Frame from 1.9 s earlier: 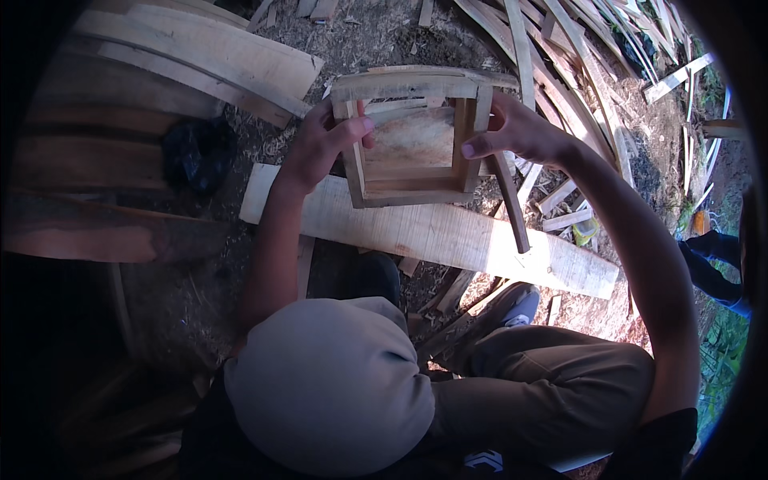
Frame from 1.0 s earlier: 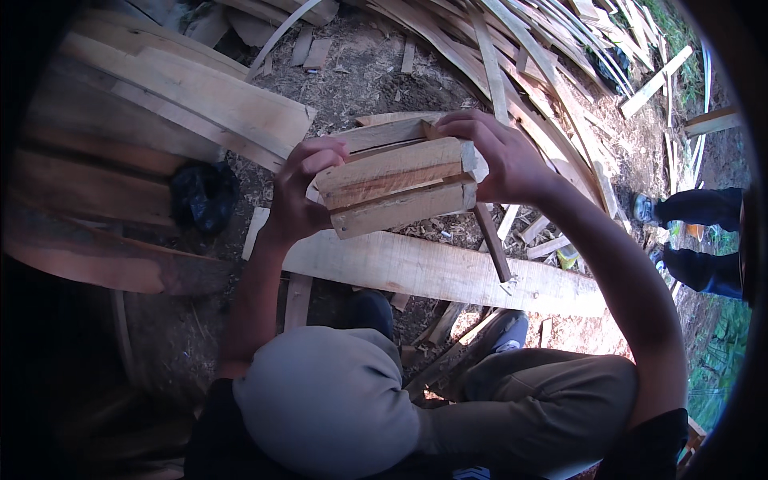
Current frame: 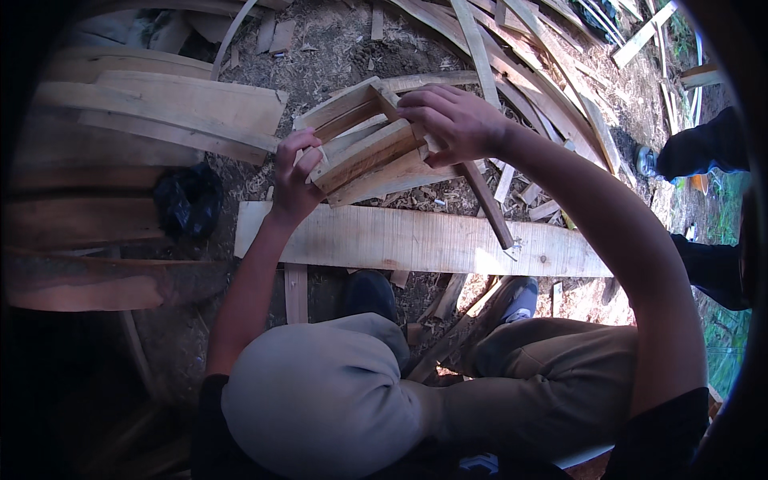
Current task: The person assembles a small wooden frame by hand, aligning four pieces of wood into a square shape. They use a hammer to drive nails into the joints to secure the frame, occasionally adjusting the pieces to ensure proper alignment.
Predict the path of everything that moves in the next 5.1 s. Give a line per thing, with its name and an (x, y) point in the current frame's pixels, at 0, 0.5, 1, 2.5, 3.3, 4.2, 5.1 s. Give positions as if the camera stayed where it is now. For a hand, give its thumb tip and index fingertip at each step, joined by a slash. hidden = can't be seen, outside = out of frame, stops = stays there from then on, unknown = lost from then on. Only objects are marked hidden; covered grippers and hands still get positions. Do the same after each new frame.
small wooden frame: (360, 140) (366, 144) (362, 140) (355, 138) (359, 136) (358, 137) (370, 125)
left hand: (338, 170)/(321, 152) (340, 162)/(319, 138) (341, 172)/(326, 152) (338, 186)/(319, 156) (357, 202)/(342, 183) (311, 111)/(268, 103) (338, 143)/(316, 127)
right hand: (431, 150)/(398, 107) (424, 137)/(395, 95) (425, 145)/(402, 117) (420, 135)/(399, 110) (433, 160)/(419, 140) (427, 145)/(407, 137) (456, 137)/(469, 110)

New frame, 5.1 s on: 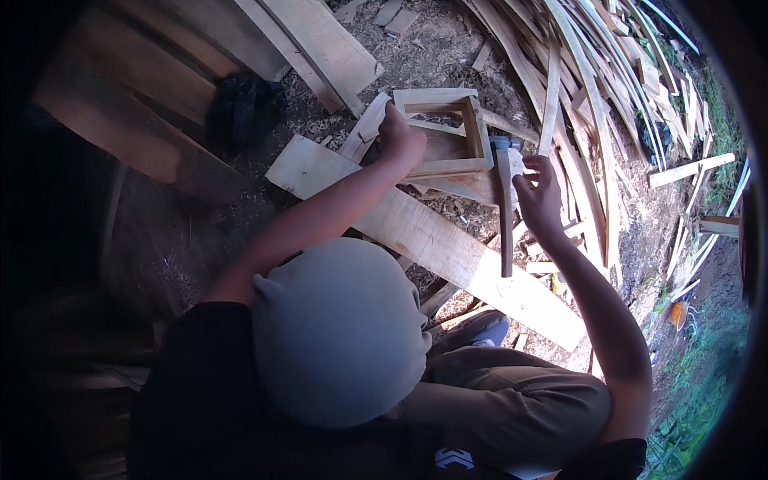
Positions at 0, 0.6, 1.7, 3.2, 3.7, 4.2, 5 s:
small wooden frame: (440, 132) (433, 136) (432, 134) (446, 139) (458, 144) (466, 151) (467, 143)
claw hammer with wooden handle: (505, 194) (545, 193) (537, 171) (559, 184) (563, 195) (539, 206) (542, 216)
left hand: (408, 132)/(396, 111) (403, 131)/(391, 114) (402, 129)/(393, 109) (418, 103)/(411, 100) (423, 111)/(412, 113) (420, 140)/(408, 138) (437, 145)/(428, 115)
right hand: (505, 173)/(522, 159) (536, 211)/(542, 208) (537, 209)/(547, 206) (568, 221)/(567, 223) (571, 227)/(568, 234) (547, 249)/(550, 240) (535, 254)/(541, 252)

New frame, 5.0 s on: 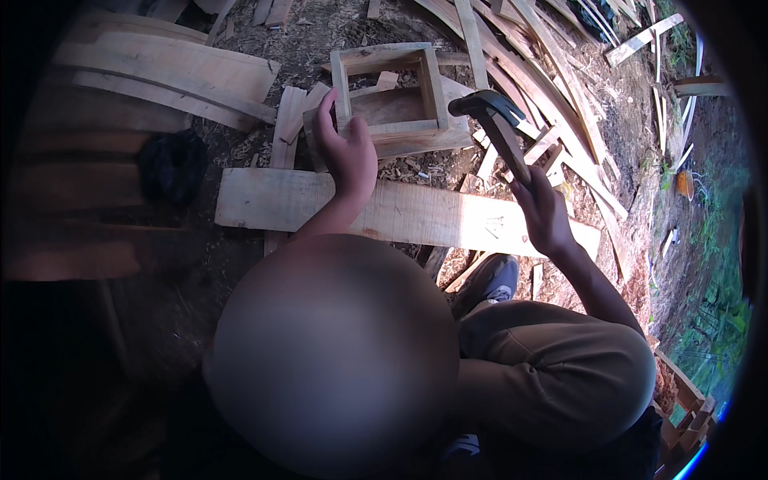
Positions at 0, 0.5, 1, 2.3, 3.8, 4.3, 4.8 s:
small wooden frame: (389, 96) (392, 98) (394, 99) (381, 121) (400, 123) (393, 123) (396, 101)
claw hammer with wooden handle: (505, 142) (533, 121) (498, 154) (518, 120) (512, 136) (507, 126) (515, 134)
left hand: (356, 114)/(334, 87) (363, 120)/(340, 93) (365, 120)/(346, 92) (341, 106)/(358, 72) (359, 103)/(376, 81) (356, 103)/(370, 80) (355, 110)/(337, 78)
right hand: (515, 186)/(521, 181) (537, 176)/(543, 161) (517, 191)/(528, 183) (537, 167)/(539, 159) (523, 182)/(533, 176) (525, 169)/(536, 167) (532, 181)/(538, 177)

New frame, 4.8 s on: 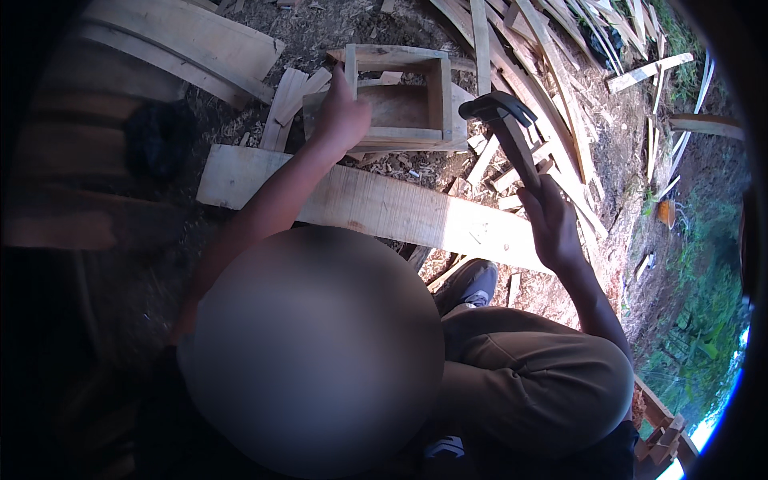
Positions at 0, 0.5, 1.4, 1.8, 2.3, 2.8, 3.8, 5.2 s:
small wooden frame: (398, 96) (398, 99) (402, 105) (397, 109) (400, 112) (411, 115) (408, 103) (403, 106)
claw hammer with wooden handle: (514, 144) (492, 158) (548, 120) (548, 114) (504, 134) (530, 135) (518, 150) (538, 128)
left hand: (357, 99)/(343, 65) (360, 99)/(347, 65) (364, 88)/(379, 56) (359, 85)/(381, 58) (371, 88)/(393, 56) (392, 101)/(398, 76) (372, 120)/(338, 76) (358, 100)/(364, 62)
right hand: (525, 191)/(530, 188) (511, 200)/(520, 197) (546, 171)/(551, 172) (538, 169)/(544, 167) (525, 173)/(533, 173) (536, 161)/(537, 146) (526, 193)/(528, 190) (542, 173)/(545, 174)

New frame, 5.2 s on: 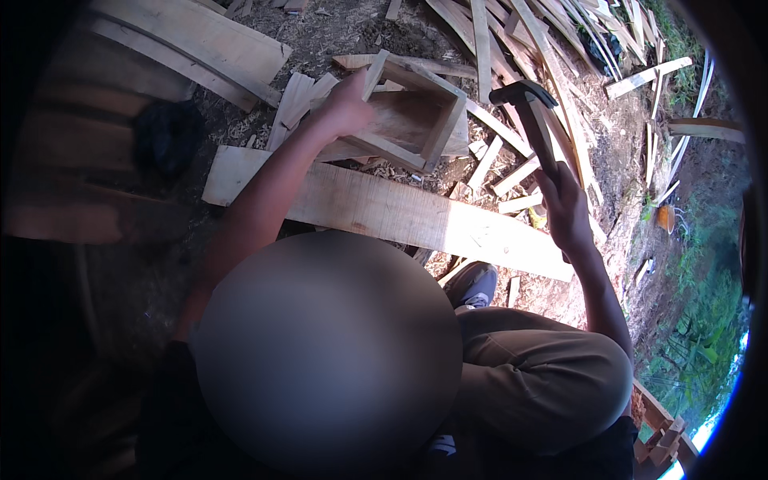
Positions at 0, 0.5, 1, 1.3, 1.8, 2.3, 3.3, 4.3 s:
small wooden frame: (406, 110) (394, 128) (396, 126) (395, 127) (391, 129) (384, 126) (456, 47) (490, 30)
claw hammer with wooden handle: (536, 132) (515, 140) (510, 155) (526, 138) (502, 143) (473, 117) (529, 201) (529, 201)
left hand: (361, 104)/(368, 67) (356, 101)/(383, 69) (365, 104)/(390, 81) (370, 97)/(381, 80) (384, 98)/(388, 80) (374, 85)/(389, 70) outside outside
right hand: (540, 175)/(543, 176) (525, 181)/(531, 177) (511, 196)/(521, 195) (526, 184)/(530, 185) (509, 182)/(515, 183) (488, 165)/(495, 141) (486, 113)/(495, 71) (569, 78)/(559, 2)

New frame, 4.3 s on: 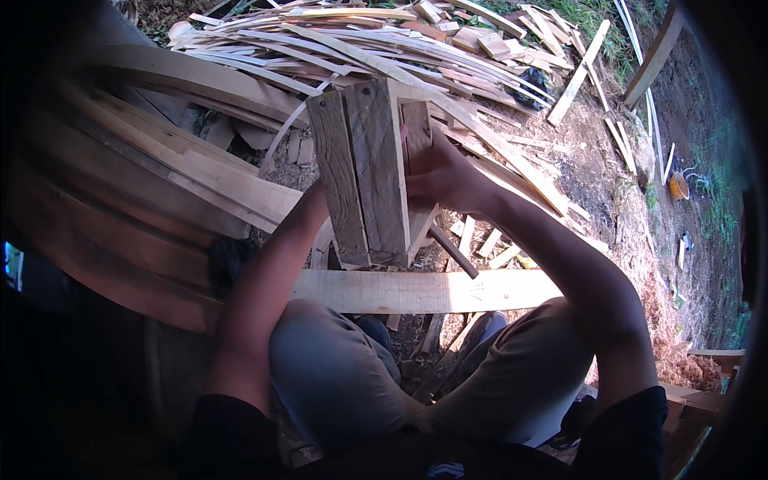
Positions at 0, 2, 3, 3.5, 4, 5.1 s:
small wooden frame: (372, 172) (353, 209) (341, 89) (390, 76) (392, 77) (329, 145)
left hand: (387, 136)/(385, 126) (309, 112)/(332, 96) (329, 98)/(342, 101) (354, 110)/(336, 108) (389, 127)/(341, 107) (371, 104)/(320, 69)
right hand: (397, 178)/(398, 132) (426, 166)/(413, 84) (386, 179)/(388, 100) (409, 145)/(431, 83) (407, 148)/(429, 87) (406, 164)/(397, 125)

